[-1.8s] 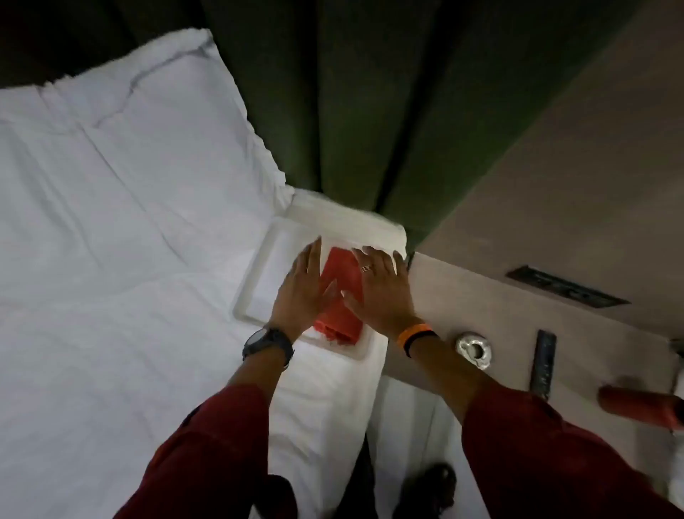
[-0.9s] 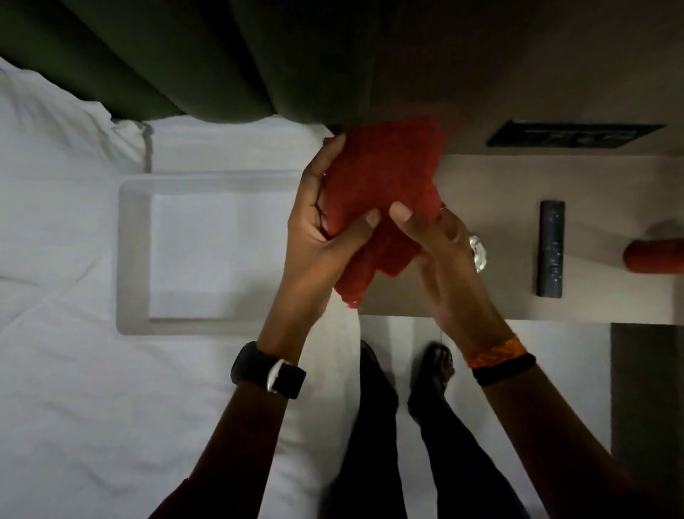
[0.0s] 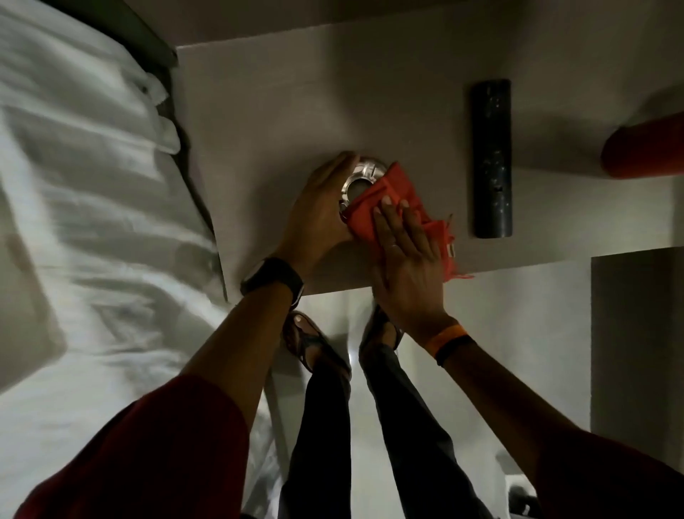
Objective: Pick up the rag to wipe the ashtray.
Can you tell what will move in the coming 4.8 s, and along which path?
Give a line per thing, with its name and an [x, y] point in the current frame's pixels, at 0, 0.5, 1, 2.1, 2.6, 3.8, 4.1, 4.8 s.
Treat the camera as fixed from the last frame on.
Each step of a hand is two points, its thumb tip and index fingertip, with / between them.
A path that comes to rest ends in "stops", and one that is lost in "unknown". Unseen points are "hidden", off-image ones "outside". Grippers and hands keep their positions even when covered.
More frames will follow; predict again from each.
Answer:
red cloth rag: [401, 217] [395, 212] [401, 185] [399, 182] [396, 222] [409, 253] [461, 263] [386, 166]
left hand: [367, 224]/[349, 161] [359, 208]/[338, 168] [366, 224]/[344, 142] [369, 237]/[334, 169] [353, 207]/[331, 156] [367, 221]/[348, 169] [417, 225]/[381, 165] [388, 224]/[346, 181]
right hand: [374, 255]/[378, 212] [359, 221]/[372, 185] [379, 199]/[376, 165] [377, 205]/[382, 170] [356, 246]/[355, 217] [379, 273]/[369, 249] [521, 244]/[499, 246] [389, 183]/[387, 165]

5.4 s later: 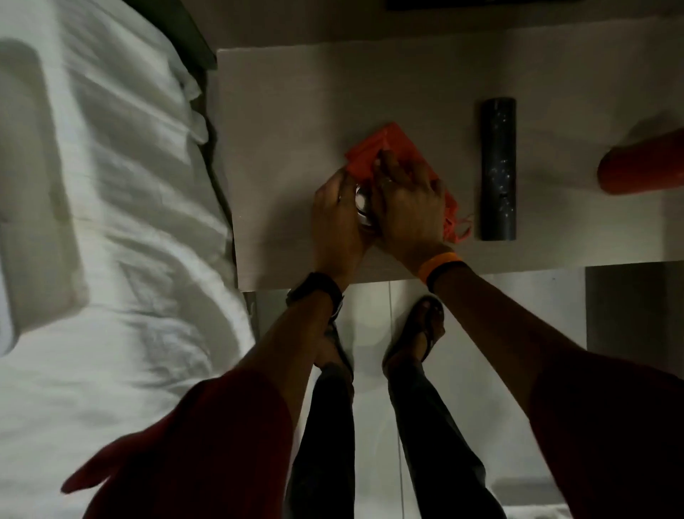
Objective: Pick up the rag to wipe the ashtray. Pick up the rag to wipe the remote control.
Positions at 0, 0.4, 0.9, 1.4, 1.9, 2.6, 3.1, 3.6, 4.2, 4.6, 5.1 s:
red cloth rag: [395, 166] [474, 186] [542, 165] [534, 178] [509, 138] [508, 140] [568, 205] [509, 164] [490, 169] [500, 123] [526, 224]
black remote control: [498, 168] [498, 168] [499, 162] [499, 148] [480, 184] [475, 210] [477, 192] [486, 216] [485, 203] [444, 166] [457, 164]
left hand: [373, 224]/[351, 181] [412, 230]/[352, 170] [506, 146]/[499, 150] [506, 132]/[524, 150] [481, 133]/[516, 154] [490, 165]/[507, 197] [491, 157]/[490, 174] [487, 197]/[503, 206] [484, 184]/[503, 199] [422, 155]/[434, 152] [442, 151]/[455, 151]
right hand: [373, 200]/[381, 165] [510, 179]/[494, 181] [535, 176]/[526, 202] [556, 157]/[534, 156] [510, 164]/[496, 151] [530, 120]/[507, 125] [621, 189]/[619, 189] [512, 175]/[518, 147] [504, 177]/[498, 160] [462, 123]/[454, 99] [489, 269]/[474, 237]

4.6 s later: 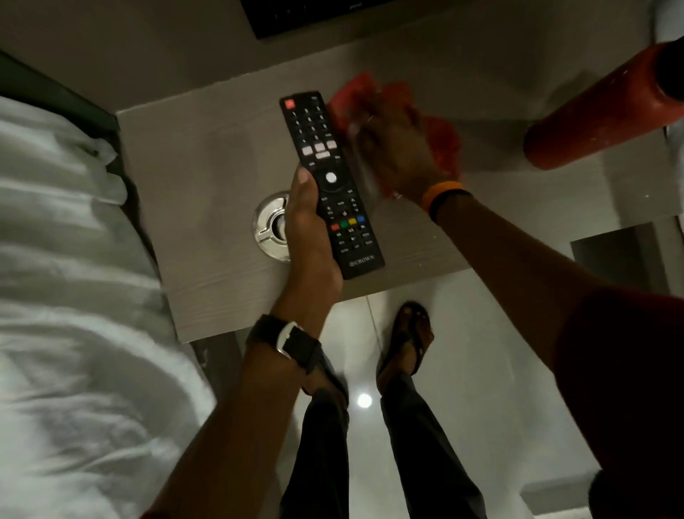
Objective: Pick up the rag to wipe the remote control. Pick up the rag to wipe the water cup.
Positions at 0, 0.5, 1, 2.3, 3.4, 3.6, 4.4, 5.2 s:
red cloth rag: [398, 123] [456, 219] [459, 312] [589, 100] [666, 43] [621, 138] [622, 82] [613, 138]
black remote control: [331, 184] [354, 178] [391, 182] [382, 206] stops
red water bottle with black cap: [611, 107] [611, 107] [611, 107] [569, 44] [593, 86] [596, 103] [604, 109] [625, 79]
left hand: [307, 177]/[328, 169] [341, 165]/[356, 162] [385, 179]/[384, 177] outside [638, 92]/[675, 83] [605, 87]/[635, 98] [593, 85]/[576, 68] outside
right hand: [356, 133]/[348, 109] [432, 272]/[405, 243] [461, 312]/[443, 300] [649, 70]/[605, 83] outside/[652, 44] [672, 105]/[628, 123] [660, 61]/[636, 62] [673, 123]/[651, 122]

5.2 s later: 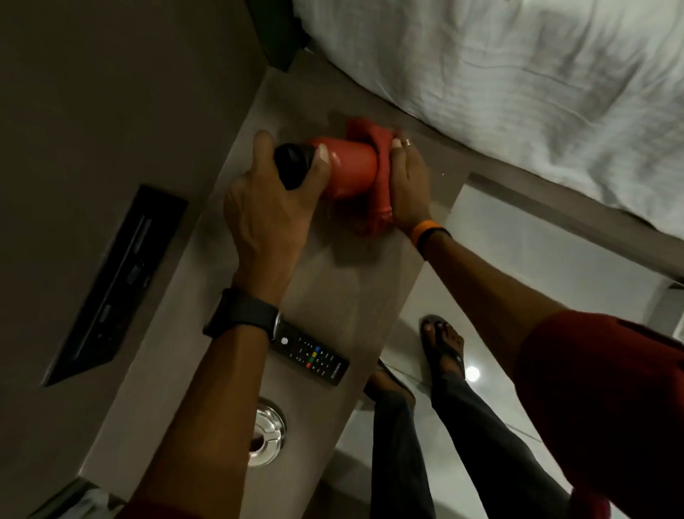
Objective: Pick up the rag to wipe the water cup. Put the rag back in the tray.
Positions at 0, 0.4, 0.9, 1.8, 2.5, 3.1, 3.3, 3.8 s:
red cloth rag: [379, 177] [350, 159] [392, 158] [413, 167] [429, 288] [317, 460] outside outside
red water bottle with black cap: [338, 168] [323, 165] [288, 169] [326, 188] [327, 182] [327, 182] [327, 182] hidden
left hand: [319, 147]/[279, 156] [304, 130]/[295, 156] [264, 120]/[229, 140] [338, 140]/[293, 143] [350, 238]/[273, 183] [269, 470]/[259, 461] outside outside
right hand: [397, 146]/[390, 143] [371, 144]/[359, 135] [387, 145]/[374, 138] [381, 189]/[369, 158] [429, 263]/[417, 260] [330, 467]/[308, 434] outside outside

